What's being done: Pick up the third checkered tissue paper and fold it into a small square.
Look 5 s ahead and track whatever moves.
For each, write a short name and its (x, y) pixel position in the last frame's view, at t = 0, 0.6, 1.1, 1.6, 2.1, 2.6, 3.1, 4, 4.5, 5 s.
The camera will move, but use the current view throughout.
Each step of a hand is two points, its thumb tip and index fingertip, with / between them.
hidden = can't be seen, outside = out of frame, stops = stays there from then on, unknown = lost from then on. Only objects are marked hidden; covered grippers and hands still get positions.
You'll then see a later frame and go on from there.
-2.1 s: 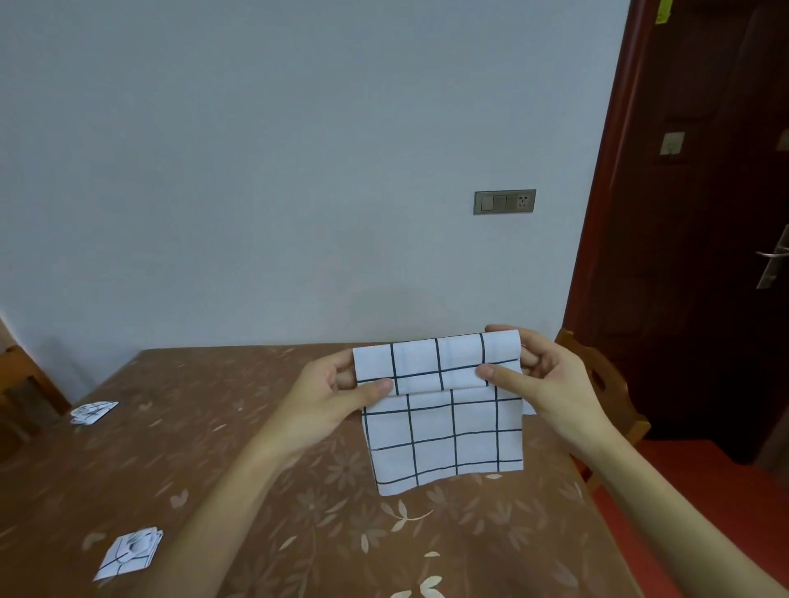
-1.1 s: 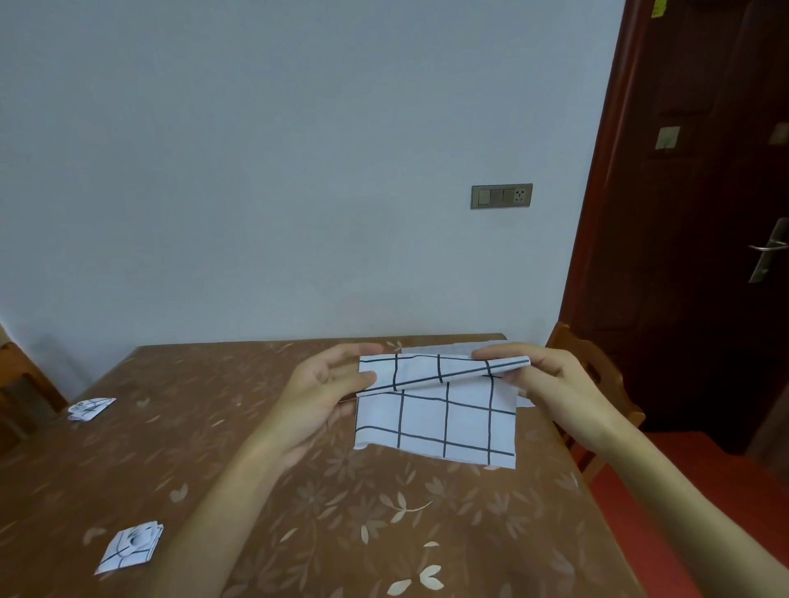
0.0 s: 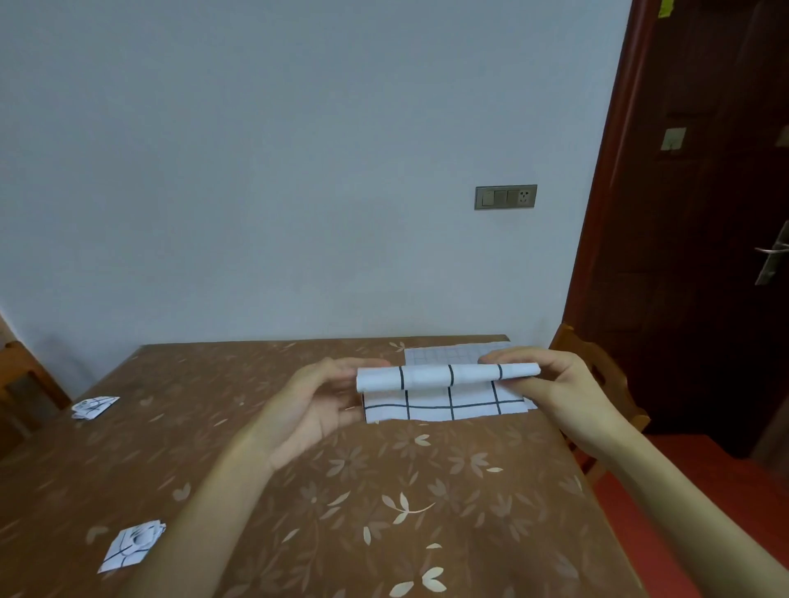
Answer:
white checkered tissue: (446, 391) (438, 386) (437, 406) (438, 438) (436, 433) (438, 454) (425, 447) (405, 526) (405, 567) (409, 579)
left hand: (361, 372)/(388, 371) (427, 394)/(423, 383) (417, 399)/(415, 387) (414, 398)/(420, 409) (422, 430)/(416, 394) (435, 417)/(428, 450) (411, 401)/(420, 448) (387, 503)/(395, 522) (398, 545)/(373, 540) (398, 593)/(400, 569)
right hand: (504, 381)/(486, 370) (486, 336)/(442, 365) (452, 388)/(435, 410) (476, 404)/(448, 422) (447, 414)/(444, 433) (440, 419)/(451, 450) (429, 399)/(440, 436) (410, 510)/(410, 516) (418, 557)/(424, 545) outside/(420, 566)

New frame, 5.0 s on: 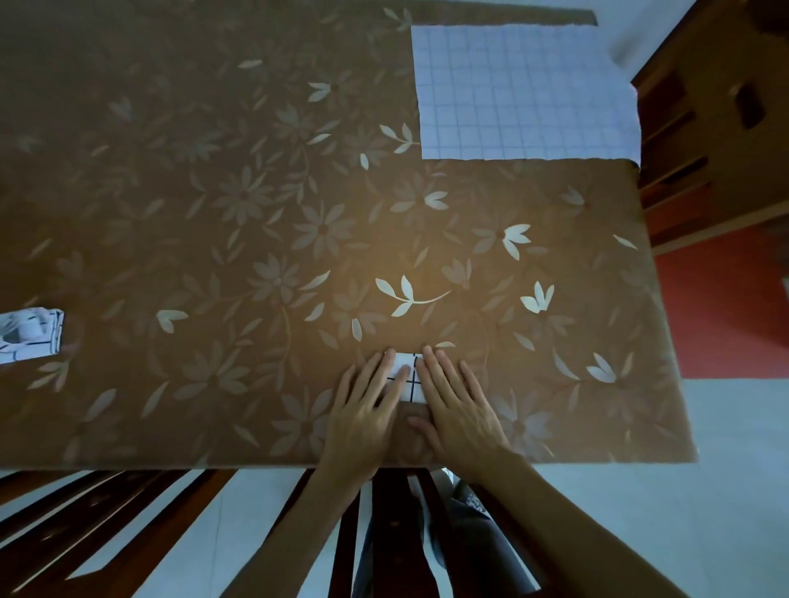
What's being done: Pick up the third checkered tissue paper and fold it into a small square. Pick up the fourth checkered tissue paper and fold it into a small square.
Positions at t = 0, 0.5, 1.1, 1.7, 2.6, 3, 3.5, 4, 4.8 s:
left hand: (398, 396)/(400, 369) (392, 410)/(388, 372) (412, 402)/(411, 386) (760, 477)/(779, 435) outside outside outside outside (701, 10)/(677, 5)
right hand: (412, 409)/(425, 363) (418, 402)/(437, 366) (505, 385)/(493, 354) outside outside outside outside outside outside

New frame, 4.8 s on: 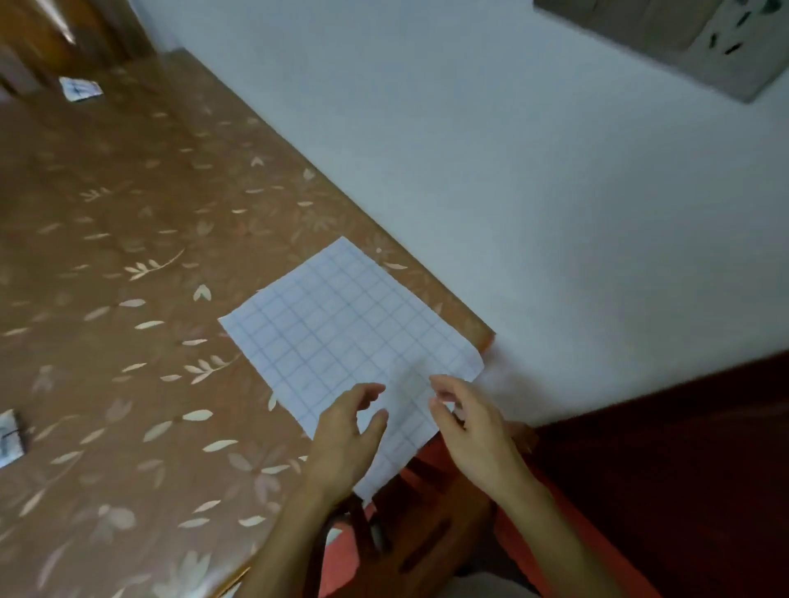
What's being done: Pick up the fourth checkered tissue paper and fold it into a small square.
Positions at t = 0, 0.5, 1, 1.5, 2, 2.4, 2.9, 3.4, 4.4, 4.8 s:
white checkered tissue: (351, 351) (351, 351) (354, 354) (353, 353) (370, 342) (361, 318) (345, 264) (380, 286) (358, 268) (341, 276)
left hand: (382, 409)/(384, 386) (310, 374)/(305, 365) (270, 341)/(249, 354) (279, 319)/(272, 339) (277, 304)/(276, 325) (268, 285)/(256, 283) (201, 252)/(202, 272) (289, 178)/(292, 247) (226, 159)/(189, 165) (144, 139)/(140, 188)
right hand: (432, 399)/(430, 374) (385, 324)/(376, 312) (374, 286)/(383, 265) (371, 293)/(379, 286) (365, 261)/(365, 254) (375, 233)/(368, 234) (413, 159)/(412, 159) (389, 183)/(382, 154) (374, 128)/(406, 93) (386, 68)/(437, 106)

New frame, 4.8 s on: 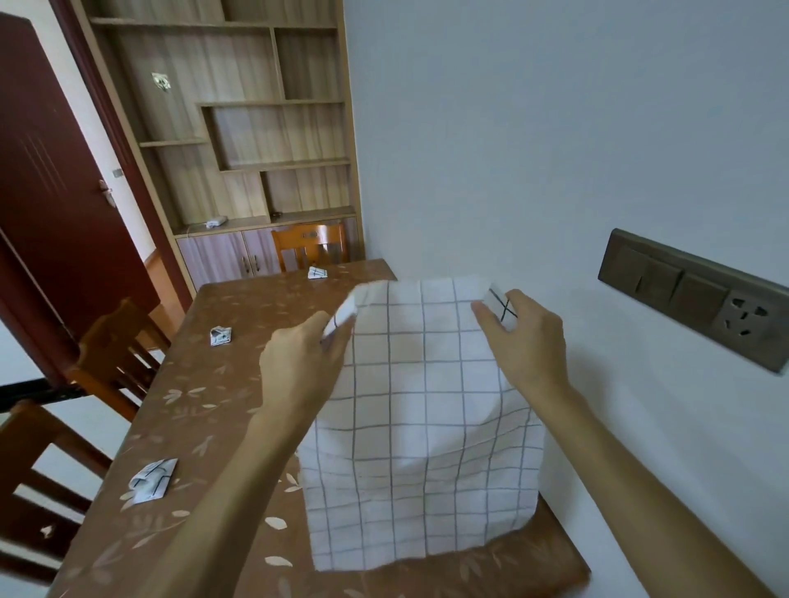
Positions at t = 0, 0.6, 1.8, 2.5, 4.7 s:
white checkered tissue: (419, 422) (419, 450) (445, 427) (410, 432) (387, 335)
left hand: (344, 318)/(332, 338) (416, 315)/(413, 374) (391, 329)/(407, 310) (370, 323)/(395, 333) (204, 275)/(211, 267)
right hand: (477, 304)/(506, 328) (428, 304)/(419, 346) (431, 312)/(421, 299) (381, 377)/(399, 310) (552, 353)/(521, 346)

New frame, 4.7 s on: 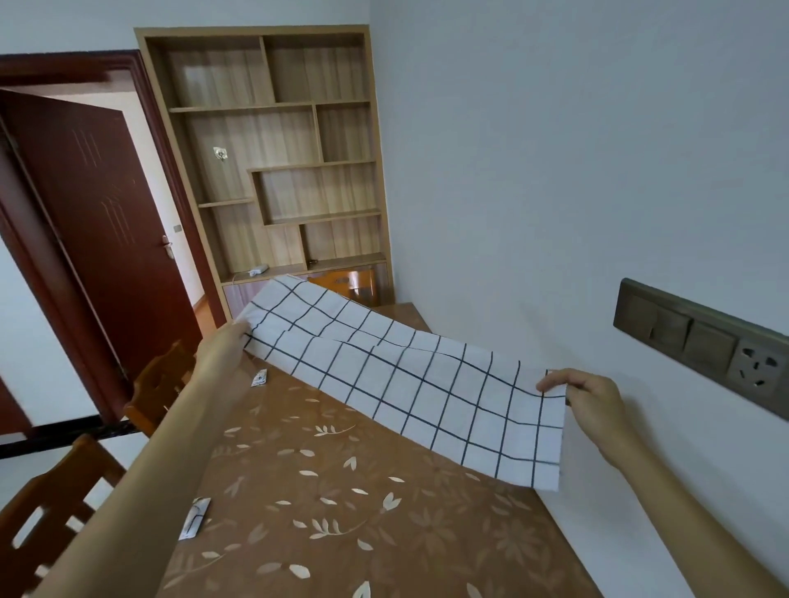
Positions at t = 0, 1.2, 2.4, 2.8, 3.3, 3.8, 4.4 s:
white checkered tissue: (407, 380) (429, 447) (431, 475) (427, 461) (440, 457) (453, 459) (437, 464)
left hand: (247, 324)/(253, 317) (401, 365)/(406, 352) (357, 341)/(376, 350) (353, 339)/(371, 342) (389, 367)/(389, 347) (395, 360)/(396, 338) (374, 356)/(401, 344)
right hand: (573, 400)/(539, 393) (488, 326)/(508, 374) (515, 343)/(480, 363) (472, 371)/(470, 342) (476, 376)/(471, 327) (502, 363)/(490, 347) (535, 366)/(507, 363)

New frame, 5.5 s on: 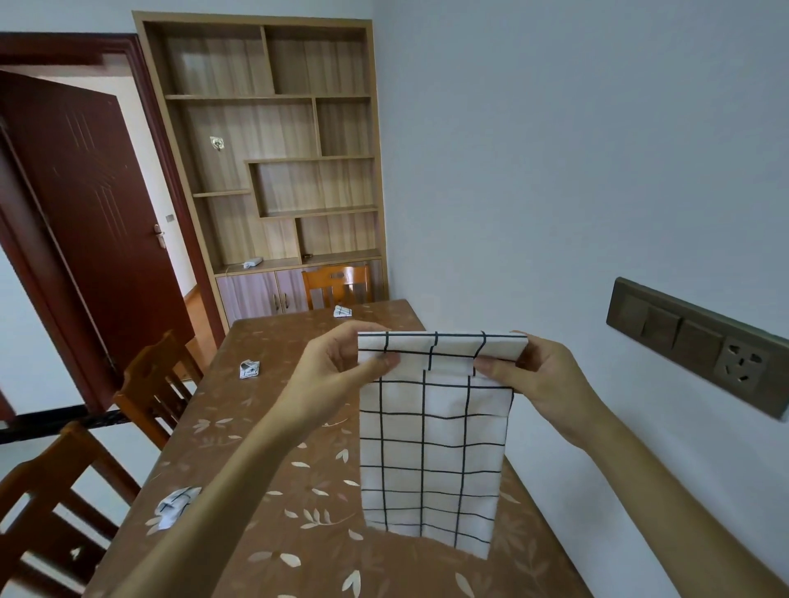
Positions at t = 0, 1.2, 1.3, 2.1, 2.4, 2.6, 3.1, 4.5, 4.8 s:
white checkered tissue: (434, 434) (391, 486) (394, 493) (410, 575) (426, 552) (420, 544) (429, 530) (439, 548) (460, 549)
left hand: (393, 360)/(394, 340) (373, 426)/(374, 413) (368, 430)/(370, 424) (364, 501)/(385, 493) (383, 511)/(386, 487) (376, 499)/(371, 465) (397, 526)/(401, 512) (452, 507)/(428, 512) (423, 540)/(407, 541)
right hand: (481, 367)/(475, 348) (448, 446)/(445, 422) (447, 455)/(445, 429) (467, 515)/(445, 492) (472, 506)/(448, 478) (492, 448)/(461, 457) (454, 490)/(452, 465) (442, 472)/(449, 478) (465, 451)/(481, 473)

